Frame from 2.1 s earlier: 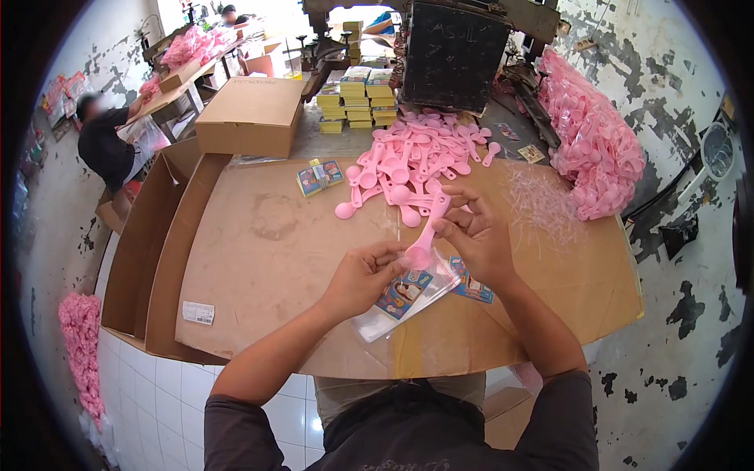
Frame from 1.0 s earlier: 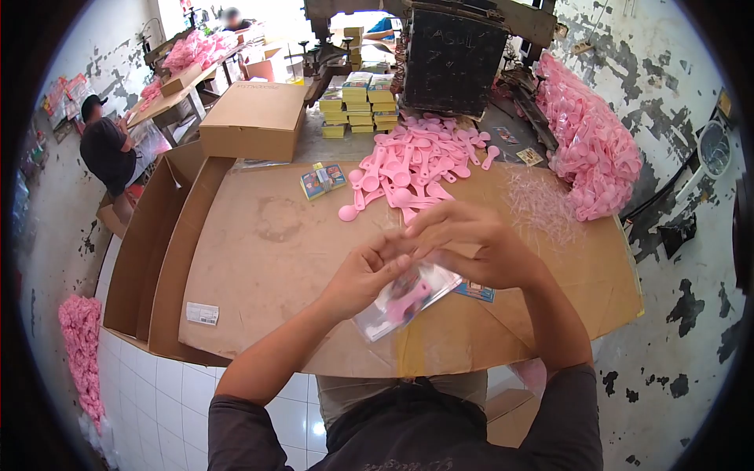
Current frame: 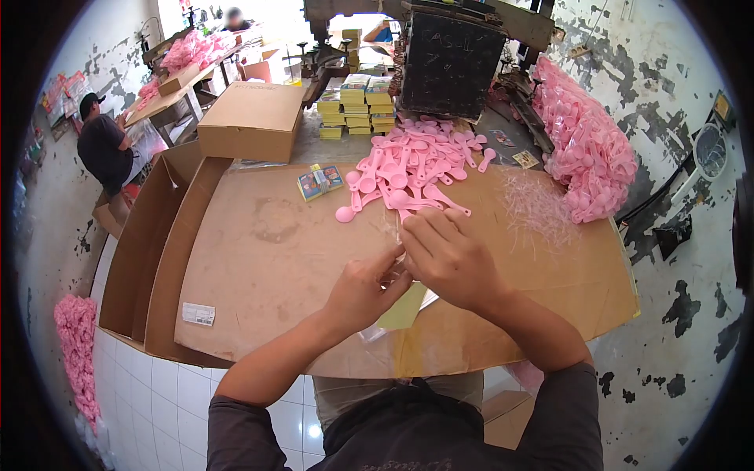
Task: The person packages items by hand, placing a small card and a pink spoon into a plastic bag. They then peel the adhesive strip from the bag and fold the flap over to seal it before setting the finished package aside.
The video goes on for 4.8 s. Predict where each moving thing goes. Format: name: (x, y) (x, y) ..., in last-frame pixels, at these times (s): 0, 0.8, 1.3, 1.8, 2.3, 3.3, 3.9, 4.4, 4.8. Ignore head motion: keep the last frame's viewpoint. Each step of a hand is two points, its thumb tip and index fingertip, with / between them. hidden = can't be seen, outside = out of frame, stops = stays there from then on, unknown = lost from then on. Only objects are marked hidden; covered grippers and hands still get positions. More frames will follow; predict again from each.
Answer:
clear plastic bag: (402, 294) (407, 278) (418, 275) (421, 278) (421, 282) (241, 147) hidden hidden hidden
blue picture card with yellow back: (403, 306) (407, 287) (418, 278) (421, 278) (421, 280) (235, 149) hidden hidden hidden
pink plastic spoon: hidden hidden hidden hidden (419, 307) (263, 142) hidden hidden hidden
clear plastic bag: hidden hidden hidden hidden hidden (401, 295) (406, 297) (409, 264) (401, 283)
blue picture card with yellow back: (473, 284) (473, 284) (473, 284) (473, 284) (473, 284) (473, 284) (472, 277) (469, 237) (454, 244)
left hand: (406, 273)/(406, 239) (401, 250)/(405, 234) (405, 254)/(410, 245) (400, 256)/(410, 247) (401, 258)/(411, 248) (239, 180)/(254, 162) (401, 275)/(392, 264) (399, 255)/(397, 234) (406, 262)/(400, 237)
right hand: (420, 249)/(415, 237) (463, 250)/(459, 227) (435, 255)/(429, 247) (442, 249)/(432, 246) (440, 256)/(430, 241) (471, 247)/(465, 226) (478, 274)/(479, 259) (482, 251)/(479, 234) (469, 247)/(458, 224)

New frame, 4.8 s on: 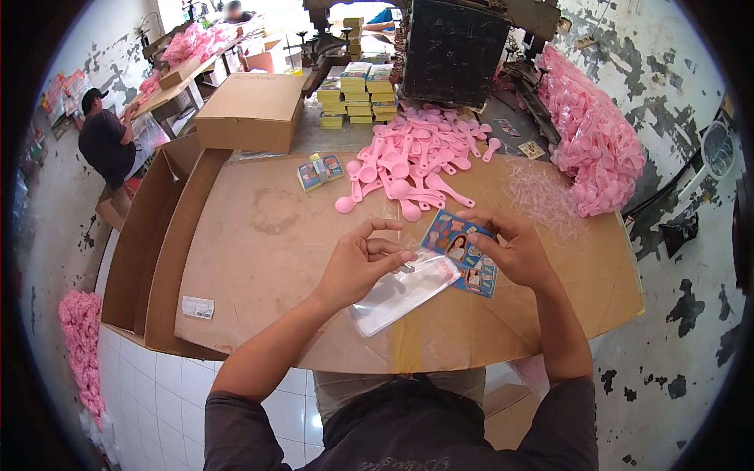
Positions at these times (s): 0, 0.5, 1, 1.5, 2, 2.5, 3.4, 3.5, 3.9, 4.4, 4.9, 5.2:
clear plastic bag: (401, 277) (397, 282) (394, 279) (397, 280) (402, 286) (402, 273) (406, 284) (405, 286) (402, 277) (408, 271) (421, 264) (422, 271)
blue picture card with yellow back: (454, 238) (423, 244) (397, 268) (400, 267) (406, 289) (405, 290) (402, 291) (402, 294) (397, 286) (409, 281) (421, 265) (424, 271)
pink plastic spoon: (447, 190) (447, 190) (445, 190) (442, 234) (405, 280) hidden hidden hidden hidden hidden hidden (415, 302)
thin adhesive backing strip: hidden hidden hidden hidden hidden hidden hidden hidden (459, 219) (523, 193) hidden hidden
left hand: (405, 255)/(400, 228) (408, 257)/(404, 229) (400, 247)/(403, 239) (401, 245)/(406, 234) (406, 261)/(418, 255) (408, 265)/(419, 235) (398, 258)/(399, 232) (401, 262)/(400, 230) (398, 256)/(401, 224) (394, 242)/(397, 218) (399, 245)/(406, 232) (398, 247)/(407, 237)
right hand: (472, 240)/(460, 216) (450, 232)/(445, 221) (461, 192)/(457, 178) (457, 227)/(447, 220) (439, 245)/(417, 231) (433, 237)/(434, 225) (413, 246)/(412, 230) (412, 251)/(410, 232) (484, 189)/(485, 189) (530, 190)/(533, 172) (435, 249)/(427, 234) (443, 246)/(436, 241)

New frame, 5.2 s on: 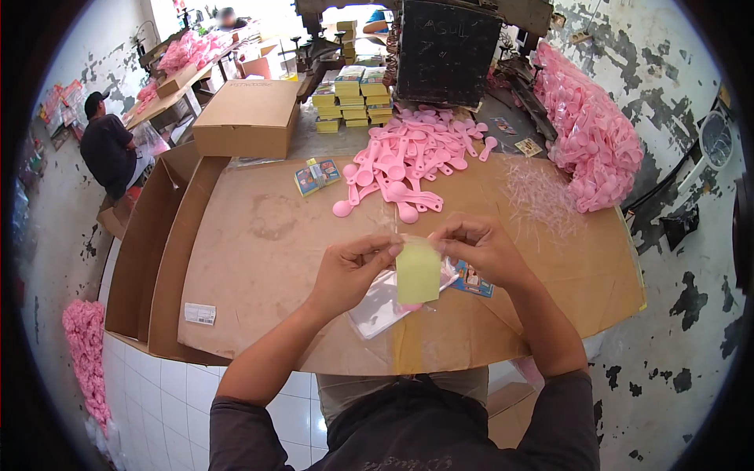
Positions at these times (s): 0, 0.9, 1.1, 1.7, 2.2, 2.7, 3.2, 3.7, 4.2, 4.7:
clear plastic bag: (418, 273) (421, 275) (419, 269) (158, 162) hidden hidden hidden hidden hidden hidden
blue picture card with yellow back: (418, 273) (422, 272) (419, 266) (160, 165) hidden hidden hidden hidden hidden hidden
clear plastic bag: hidden hidden hidden (401, 292) (401, 292) (404, 293) (397, 276) (389, 284) stops
blue picture card with yellow back: (474, 278) (474, 278) (474, 278) (474, 278) (474, 278) (463, 253) (445, 278) (425, 226) (431, 224) (421, 228)
left hand: (394, 250)/(403, 240) (399, 255)/(406, 240) (400, 250)/(401, 225) (204, 185)/(210, 173) (405, 276)/(399, 254) (396, 268)/(394, 260) (381, 252)/(384, 239) (396, 256)/(394, 231) (397, 250)/(403, 255) (400, 255)/(404, 254)
right hand: (439, 247)/(432, 243) (440, 259)/(433, 245) (438, 266)/(430, 243) (491, 211)/(485, 206) (555, 185)/(556, 169) (483, 247)/(479, 236) (452, 266)/(445, 259) (450, 220)/(445, 204) stops

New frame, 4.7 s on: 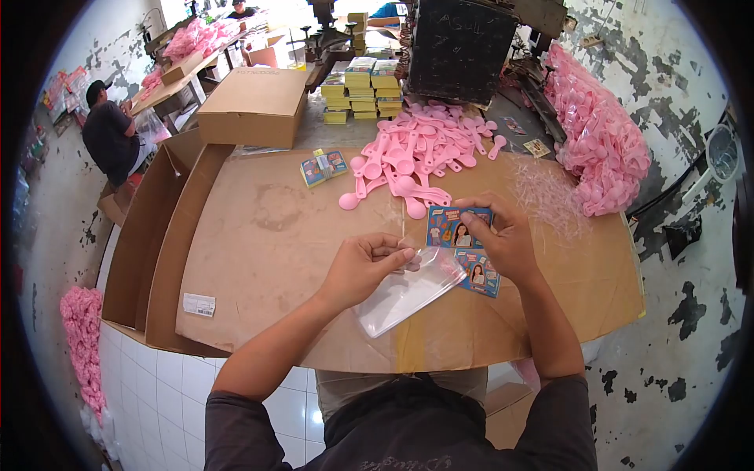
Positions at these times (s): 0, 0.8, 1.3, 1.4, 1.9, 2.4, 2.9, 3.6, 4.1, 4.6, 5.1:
clear plastic bag: (398, 280) (399, 271) (395, 269) (392, 272) (388, 267) (394, 267) (403, 280) (402, 272) (411, 279) (402, 290) (400, 270)
blue picture card with yellow back: (457, 227) (406, 241) (389, 252) (384, 256) (380, 263) (398, 255) (405, 276) (393, 292) (373, 319) (377, 317) (390, 285)
pink plastic spoon: hidden hidden (427, 199) (427, 199) (430, 201) (437, 220) (425, 252) hidden hidden hidden (392, 297)
left hand: (408, 251)/(412, 250) (405, 245)/(408, 240) (400, 243)/(404, 237) (402, 244)/(405, 239) (398, 236)/(399, 232) (402, 240)/(405, 231) (414, 257)/(419, 248) (411, 268)/(419, 237) (411, 255)/(421, 245) (406, 262)/(405, 231) (392, 242)/(397, 213)
right hand: (464, 221)/(458, 206) (438, 240)/(434, 225) (428, 243)/(426, 223) (427, 243)/(424, 226) (450, 199)/(443, 187) (470, 216)/(455, 213) (447, 235)/(427, 215) (448, 241)/(443, 234) (427, 250)/(424, 233) (417, 247)/(418, 228) (547, 195)/(544, 197)

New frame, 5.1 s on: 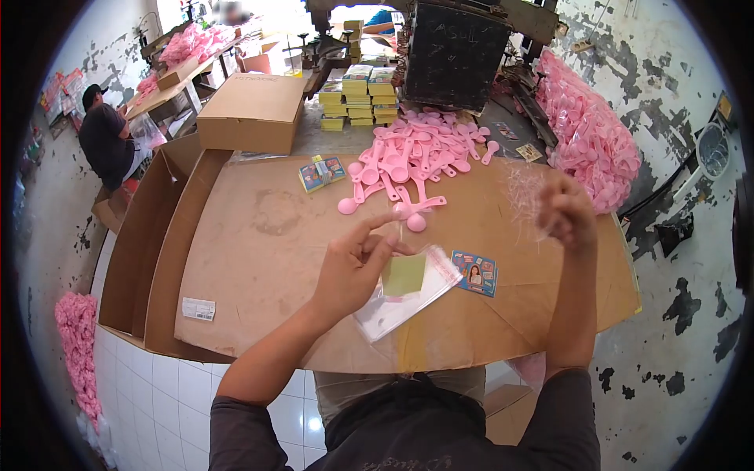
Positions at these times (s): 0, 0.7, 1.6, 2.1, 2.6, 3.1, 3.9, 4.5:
clear plastic bag: (403, 268) (409, 268) (425, 274) (421, 268) (241, 146) hidden hidden hidden
blue picture card with yellow back: (404, 274) (408, 273) (425, 273) (421, 264) (234, 146) hidden hidden hidden
pink plastic spoon: (395, 296) (405, 300) (421, 300) (420, 297) (266, 142) hidden hidden hidden
clear plastic bag: hidden hidden hidden hidden (405, 293) (411, 293) (401, 274) (399, 275)
blue picture card with yellow back: (474, 273) (474, 273) (474, 273) (474, 273) (474, 273) (476, 271) (438, 272) (450, 238)
left hand: (394, 243)/(397, 216) (395, 235)/(400, 221) (398, 250)/(409, 242) (397, 243)/(405, 232) (228, 176)/(236, 156) (405, 271)/(399, 251) (387, 239)/(387, 231) (404, 251)/(398, 227)
right hand: (540, 196)/(537, 198) (424, 260)/(415, 235) (449, 245)/(438, 241) (439, 261)/(426, 238) (470, 247)/(466, 224) (485, 270)/(486, 253) (444, 272)/(439, 263) (457, 240)/(453, 220)

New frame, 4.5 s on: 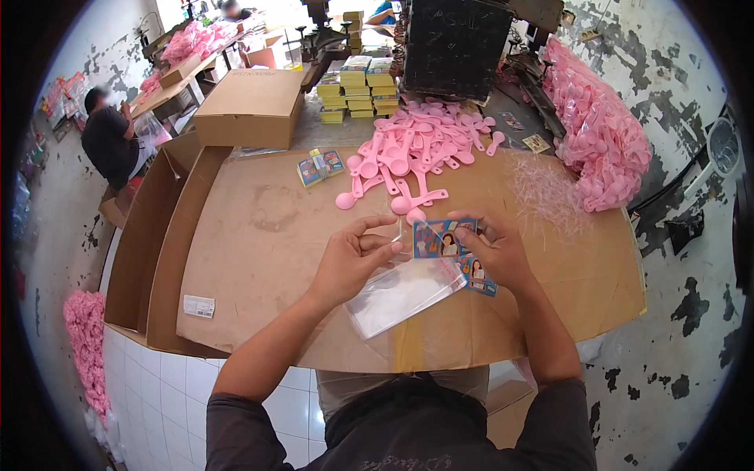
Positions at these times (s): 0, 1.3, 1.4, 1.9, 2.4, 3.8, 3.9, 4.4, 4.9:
clear plastic bag: (395, 273) (402, 285) (399, 287) (389, 256) (395, 283) (411, 279) (409, 284) (410, 278) (407, 270)
blue picture card with yellow back: (444, 238) (416, 259) (398, 277) (375, 258) (390, 281) (402, 294) (395, 302) (404, 292) (403, 280)
pink plastic spoon: (418, 200) (418, 200) (418, 200) (422, 199) (429, 230) hidden hidden hidden (401, 308)
left hand: (399, 249)/(394, 223) (407, 260)/(410, 230) (405, 257)/(410, 231) (387, 235)/(391, 220) (400, 248)/(407, 236) (401, 254)/(410, 230) (400, 257)/(407, 230) (401, 259)/(406, 227) (392, 240)/(397, 215)
right hand: (457, 236)/(452, 215) (436, 240)/(433, 231) (429, 252)/(421, 238) (451, 194)/(445, 188) (454, 206)/(441, 190) (433, 228)/(430, 214) (423, 241)/(420, 227) (468, 198)/(476, 192) (561, 189)/(562, 165)

